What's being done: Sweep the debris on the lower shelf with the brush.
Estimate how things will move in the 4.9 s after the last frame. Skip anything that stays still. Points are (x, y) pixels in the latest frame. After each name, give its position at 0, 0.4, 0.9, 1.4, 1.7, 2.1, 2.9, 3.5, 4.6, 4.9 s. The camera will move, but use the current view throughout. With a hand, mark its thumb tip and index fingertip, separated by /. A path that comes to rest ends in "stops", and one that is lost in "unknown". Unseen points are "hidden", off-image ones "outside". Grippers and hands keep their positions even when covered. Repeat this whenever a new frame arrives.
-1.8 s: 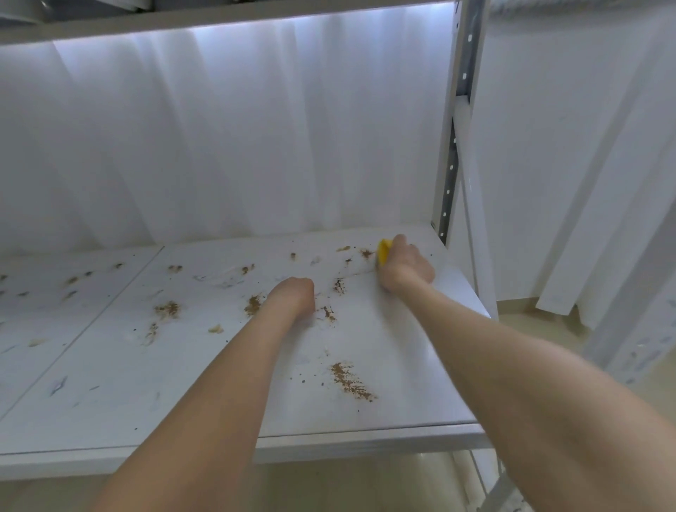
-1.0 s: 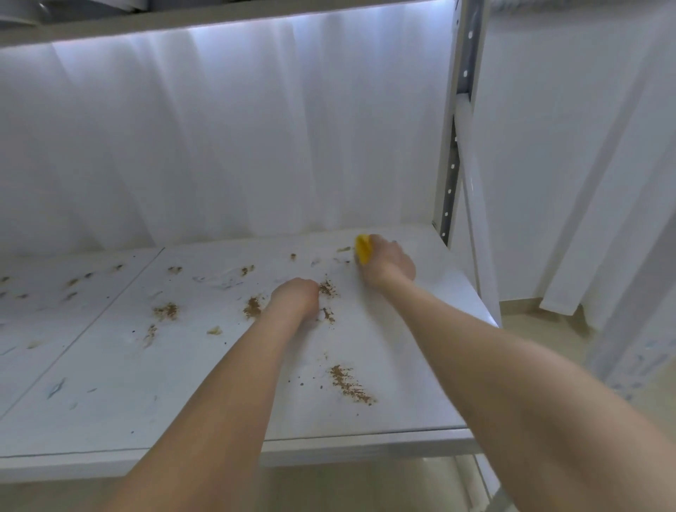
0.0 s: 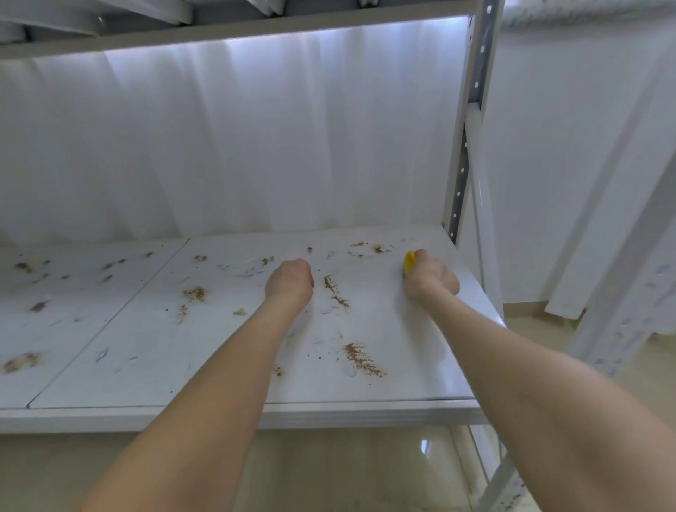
yellow scrub brush: (411, 265) (351, 273) (353, 281) (371, 247) (416, 236) (374, 237) (335, 252) (371, 253) (370, 261) (351, 276)
left hand: (299, 286)/(304, 288) (299, 288)/(307, 294) (297, 297)/(308, 303) (299, 281)/(311, 282) (316, 279)/(321, 277) (313, 272)/(315, 269) (316, 280)/(313, 275) (307, 279)/(309, 279) (279, 283)/(285, 281) (271, 300)/(282, 308)
right hand: (421, 274)/(419, 263) (357, 283)/(358, 264) (367, 290)/(360, 273) (374, 259)/(387, 243) (423, 241)/(429, 235) (380, 240)/(382, 235) (344, 258)/(342, 250) (381, 259)/(379, 250) (377, 269)/(384, 252) (359, 293)/(358, 271)

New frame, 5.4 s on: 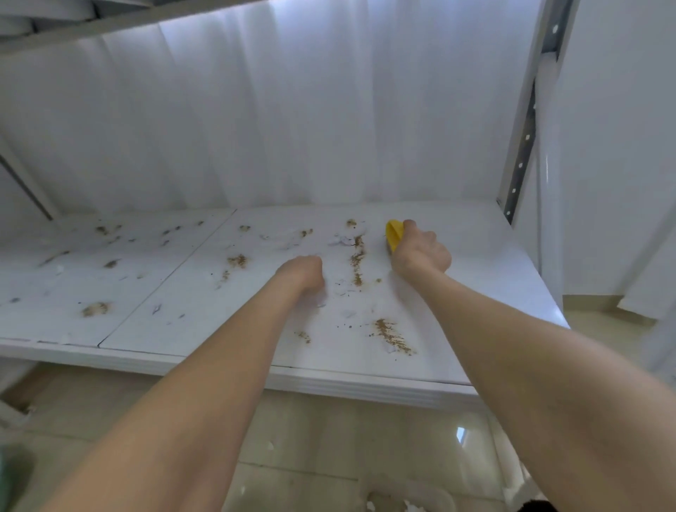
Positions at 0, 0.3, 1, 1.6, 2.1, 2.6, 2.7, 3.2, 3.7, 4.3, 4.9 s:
yellow scrub brush: (395, 238) (402, 247) (333, 276) (426, 273) (333, 287) (417, 310) (375, 308) (399, 300) (319, 282) (287, 289) (316, 276)
left hand: (309, 275)/(310, 273) (307, 270)/(312, 268) (298, 290)/(302, 286) (301, 291)/(301, 296) (285, 297)/(284, 300) (284, 296)/(286, 307) (280, 295)/(284, 304) (253, 305)/(256, 317) (245, 304)/(247, 315) (240, 312)/(243, 322) (235, 308)/(248, 317)
right hand: (403, 246)/(409, 229) (411, 258)/(418, 238) (341, 296)/(352, 271) (426, 287)/(448, 275) (348, 312)/(353, 288) (416, 342)/(440, 313) (375, 339)/(397, 312) (397, 324)/(421, 306) (319, 297)/(338, 284) (297, 303)/(306, 285) (327, 287)/(330, 271)

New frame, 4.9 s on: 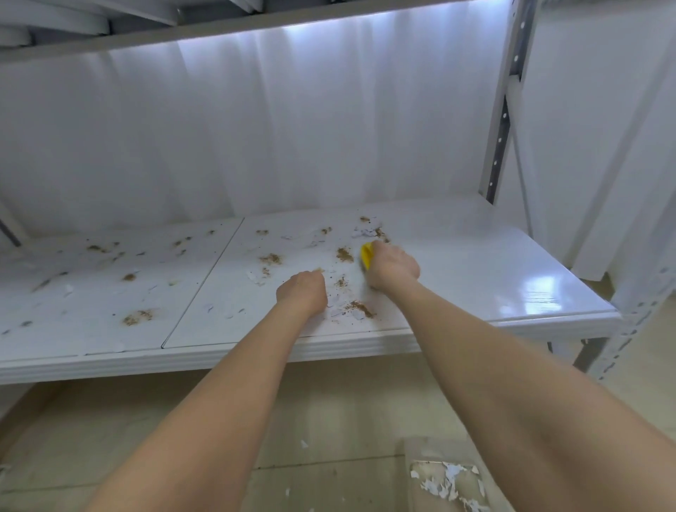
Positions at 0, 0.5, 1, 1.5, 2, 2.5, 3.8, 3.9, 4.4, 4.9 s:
yellow scrub brush: (368, 257) (404, 247) (398, 239) (341, 257) (344, 255) (400, 229) (367, 220) (394, 213) (345, 228) (381, 219)
left hand: (301, 292)/(314, 299) (297, 292)/(308, 296) (301, 287)/(308, 294) (299, 286)/(303, 297) (304, 265)/(312, 271) (303, 265)/(305, 275) (304, 255)/(303, 256) (306, 259)/(309, 260) (319, 259)/(321, 256) (315, 260)/(317, 257)
right hand: (382, 264)/(378, 252) (417, 254)/(414, 245) (404, 243)/(406, 233) (354, 268)/(349, 250) (355, 260)/(358, 241) (409, 231)/(412, 227) (370, 225)/(375, 214) (398, 219)/(405, 209) (357, 234)/(355, 223) (389, 223)/(392, 216)

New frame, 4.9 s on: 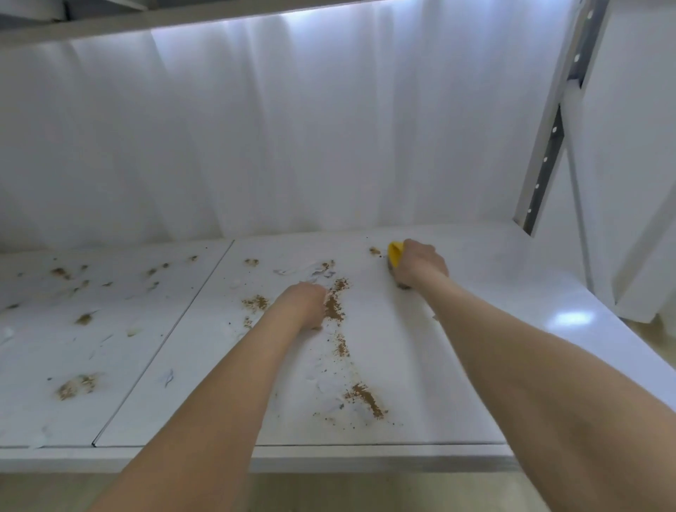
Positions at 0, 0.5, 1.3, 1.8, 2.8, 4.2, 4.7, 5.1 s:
yellow scrub brush: (396, 258) (428, 256) (372, 245) (395, 248) (346, 290) (459, 289) (352, 307) (354, 303)
left hand: (311, 312)/(314, 305) (317, 314)/(314, 301) (314, 311)/(314, 304) (306, 308)/(304, 309) (310, 301)/(297, 306) (307, 295)/(317, 293) (304, 300)/(313, 298) (258, 318)/(277, 322)
right hand: (406, 265)/(410, 253) (432, 259)/(441, 251) (377, 250)/(382, 241) (399, 254)/(405, 239) (359, 300)/(357, 279) (466, 310)/(480, 297) (360, 320)/(369, 317) (369, 320)/(379, 307)

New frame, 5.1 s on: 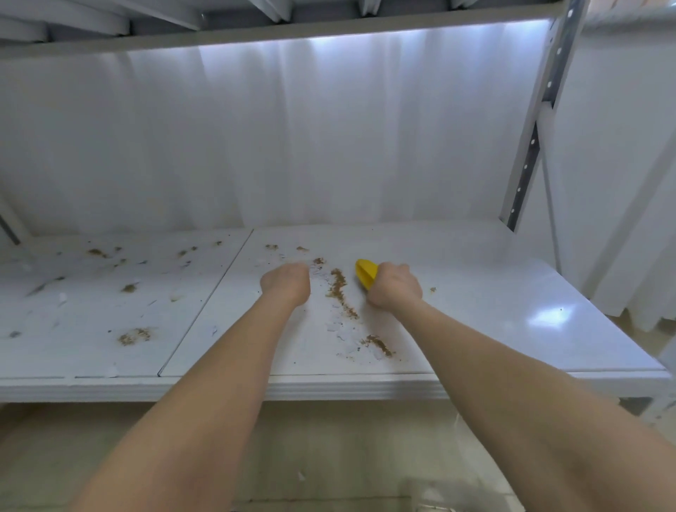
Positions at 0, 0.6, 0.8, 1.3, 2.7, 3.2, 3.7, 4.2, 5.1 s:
yellow scrub brush: (367, 274) (362, 255) (382, 241) (395, 222) (318, 270) (361, 244) (313, 273) (330, 275) (333, 262)
left hand: (288, 284)/(302, 289) (277, 279)/(289, 283) (292, 272)/(301, 277) (306, 268)/(308, 271) (300, 251)/(307, 252) (254, 285)/(263, 282) (252, 295)/(257, 294) stops
right hand: (379, 287)/(386, 279) (371, 264)/(376, 258) (377, 253)/(390, 247) (398, 218)/(404, 217) (319, 282)/(317, 258) (356, 247)/(373, 245) (331, 284)/(325, 267) (342, 291)/(347, 277) (340, 271)/(345, 262)

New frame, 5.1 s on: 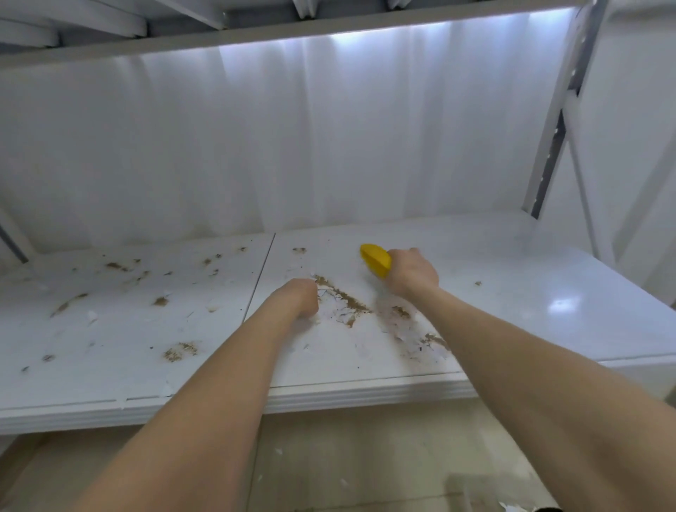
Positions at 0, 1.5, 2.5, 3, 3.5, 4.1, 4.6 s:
yellow scrub brush: (378, 262) (422, 268) (399, 262) (395, 299) (461, 295) (382, 331) (444, 303)
left hand: (301, 297)/(304, 298) (295, 300)/(300, 302) (301, 314)/(306, 312) (308, 319)/(318, 309) (328, 313)/(317, 312) (315, 315)/(320, 302) (303, 320)/(307, 320)
right hand: (387, 270)/(388, 261) (435, 277)/(441, 276) (398, 268)/(415, 263) (412, 316)/(416, 303) (472, 313)/(486, 303) (379, 347)/(399, 320) (446, 318)/(461, 297)

